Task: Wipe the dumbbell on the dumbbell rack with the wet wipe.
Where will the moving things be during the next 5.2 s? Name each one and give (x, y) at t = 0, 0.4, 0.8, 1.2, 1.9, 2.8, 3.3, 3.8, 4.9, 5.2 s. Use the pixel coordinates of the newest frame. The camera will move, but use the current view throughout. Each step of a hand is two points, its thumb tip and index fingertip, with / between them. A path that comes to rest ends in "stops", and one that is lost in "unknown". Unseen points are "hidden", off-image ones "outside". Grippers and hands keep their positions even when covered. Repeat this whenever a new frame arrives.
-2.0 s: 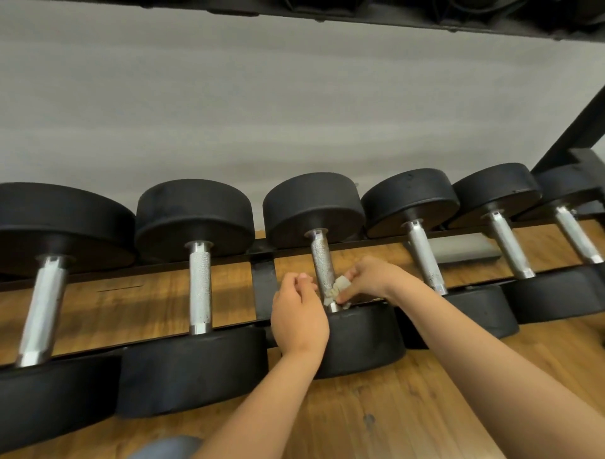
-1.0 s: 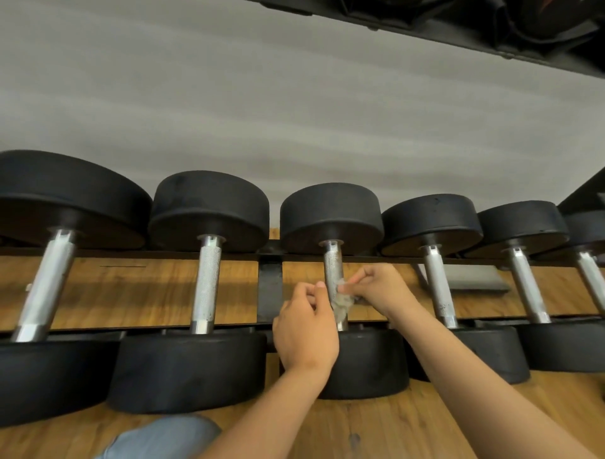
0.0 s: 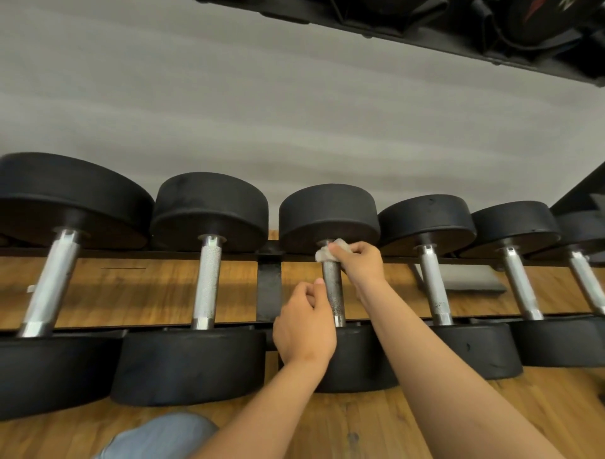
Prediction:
crumpled white wet wipe: (331, 251) (345, 302) (394, 196) (349, 202) (371, 207) (370, 212) (355, 198) (305, 217) (326, 198) (312, 198)
left hand: (315, 276)/(325, 297) (318, 276)/(326, 296) (323, 278)/(326, 290) (321, 278)/(327, 295) (323, 278)/(328, 296) (323, 278)/(328, 300) (323, 278)/(327, 301) (323, 276)/(327, 297) (353, 267)/(328, 196) (347, 267)/(312, 196)
right hand: (332, 242)/(337, 250) (332, 309)/(349, 306) (396, 198)/(399, 180) (354, 210)/(349, 185) (356, 239)/(372, 190) (340, 230)/(372, 200) (361, 199)/(359, 176) (314, 212)/(301, 190) (354, 288)/(348, 270) (357, 287)/(348, 274)

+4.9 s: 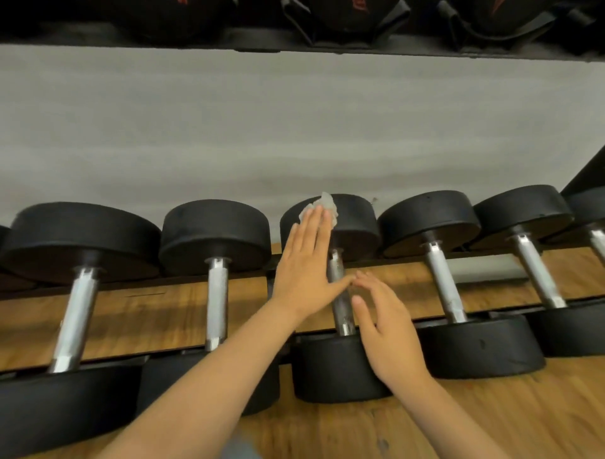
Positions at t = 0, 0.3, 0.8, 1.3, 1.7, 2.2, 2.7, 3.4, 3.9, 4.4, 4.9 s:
crumpled white wet wipe: (321, 208) (308, 211) (284, 212) (285, 252) (284, 253) (351, 202) (356, 206) (361, 282) (370, 306) (406, 265) (461, 232)
left hand: (356, 273)/(322, 207) (350, 274)/(307, 208) (339, 262)/(282, 209) (331, 258)/(278, 234) (336, 255)/(279, 237) (368, 265)/(354, 198) (344, 241)/(361, 203) (354, 278)/(357, 273) (373, 301)/(372, 290) (395, 314)/(413, 267) (428, 255)/(429, 236)
right hand: (357, 294)/(350, 276) (359, 294)/(351, 281) (361, 294)/(351, 288) (357, 293)/(348, 290) (356, 293)/(347, 296) (354, 294)/(346, 299) (354, 294)/(348, 302) (368, 288)/(376, 255) (373, 295)/(376, 295) (401, 280)/(414, 247) (469, 240)/(464, 212)

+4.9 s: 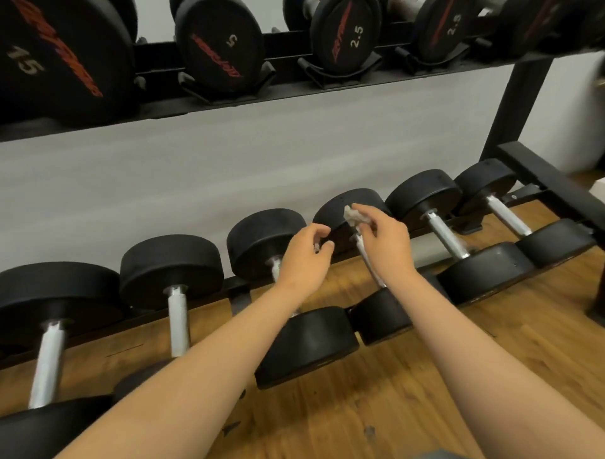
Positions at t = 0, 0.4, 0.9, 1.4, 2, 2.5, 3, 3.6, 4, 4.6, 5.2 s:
crumpled white wet wipe: (355, 217) (351, 191) (356, 184) (365, 195) (374, 189) (389, 200) (387, 199) (385, 235) (387, 215) (380, 194) (353, 186)
left hand: (331, 239)/(331, 225) (388, 255)/(381, 247) (401, 262)/(390, 259) (396, 268)/(388, 263) (386, 266)/(381, 270) (387, 266)/(385, 271) (385, 268)/(388, 273) (386, 269)/(390, 275) (386, 269)/(391, 276) (391, 266)/(396, 272) (389, 266)/(398, 272)
right hand: (361, 221)/(354, 202) (358, 196)/(348, 182) (346, 207)/(346, 180) (362, 230)/(358, 199) (363, 214)/(369, 181) (374, 243)/(388, 195) (371, 235)/(384, 195) (369, 241)/(378, 224) (366, 232)/(378, 210) (366, 235)/(375, 191) (347, 221)/(342, 185)

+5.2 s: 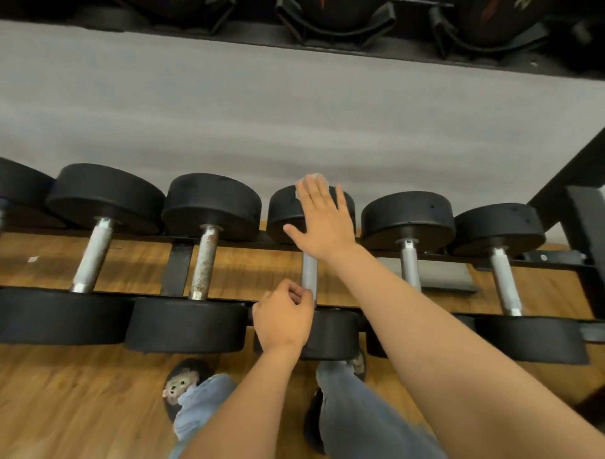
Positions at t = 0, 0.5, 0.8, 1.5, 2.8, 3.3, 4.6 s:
crumpled white wet wipe: (311, 183) (303, 196) (316, 199) (278, 212) (337, 206) (287, 236) (299, 237)
left hand: (306, 287)/(306, 298) (285, 233)/(266, 199) (321, 224)/(311, 180) (320, 243)/(272, 199) (334, 223)/(342, 188) (286, 235)/(281, 234) (311, 234)/(308, 248)
right hand: (286, 220)/(301, 176) (324, 248)/(346, 217) (317, 272)/(322, 258) (318, 275)/(318, 263) (320, 273)/(317, 264) (320, 274)/(313, 264) (318, 277)/(310, 286)

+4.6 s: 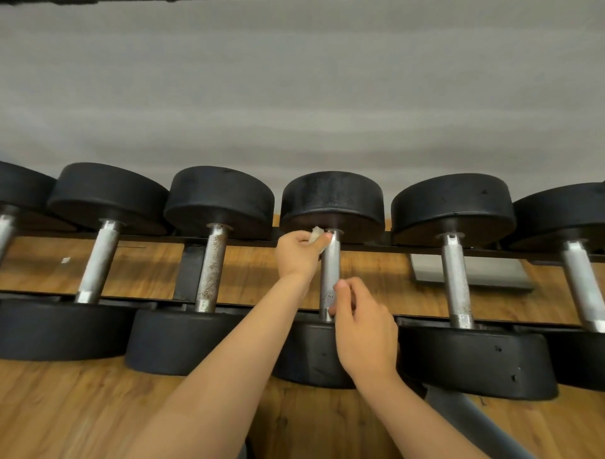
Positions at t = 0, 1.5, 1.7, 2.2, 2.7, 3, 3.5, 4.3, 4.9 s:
crumpled white wet wipe: (317, 235) (327, 237) (317, 240) (322, 253) (319, 285) (320, 294) (317, 286) (321, 299) (327, 306)
left hand: (330, 230)/(327, 246) (336, 234)/(328, 237) (323, 230)/(324, 241) (337, 264)/(329, 264) (335, 306)/(322, 296) (339, 319)/(329, 306) (330, 302)/(323, 287) (336, 317)/(323, 307) (329, 294)/(326, 298)
right hand: (338, 284)/(330, 294) (338, 284)/(329, 295) (336, 283)/(329, 297) (339, 284)/(334, 284) (361, 282)/(350, 279) (358, 282)/(349, 281) (355, 282)/(345, 282) stops

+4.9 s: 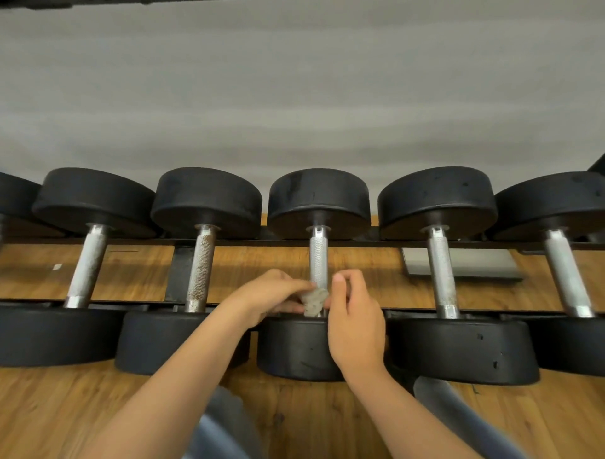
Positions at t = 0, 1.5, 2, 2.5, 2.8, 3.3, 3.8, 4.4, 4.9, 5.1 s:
crumpled white wet wipe: (315, 301) (313, 253) (311, 234) (312, 282) (303, 290) (310, 246) (305, 293) (336, 238) (324, 236) (329, 236)
left hand: (316, 289)/(314, 293) (327, 246)/(310, 239) (326, 228)/(317, 236) (324, 294)/(313, 289) (325, 288)/(318, 292) (323, 246)/(318, 257) (324, 301)/(316, 311) (302, 272)/(298, 280) (306, 275)/(308, 288) (306, 277)/(308, 290)
right hand: (337, 276)/(329, 280) (339, 275)/(329, 279) (338, 277)/(328, 279) (336, 276)/(328, 280) (337, 276)/(327, 280) (337, 276)/(326, 281) (314, 278)/(318, 260) (348, 236)/(345, 237) (318, 231)/(324, 232) (322, 227)/(327, 234)

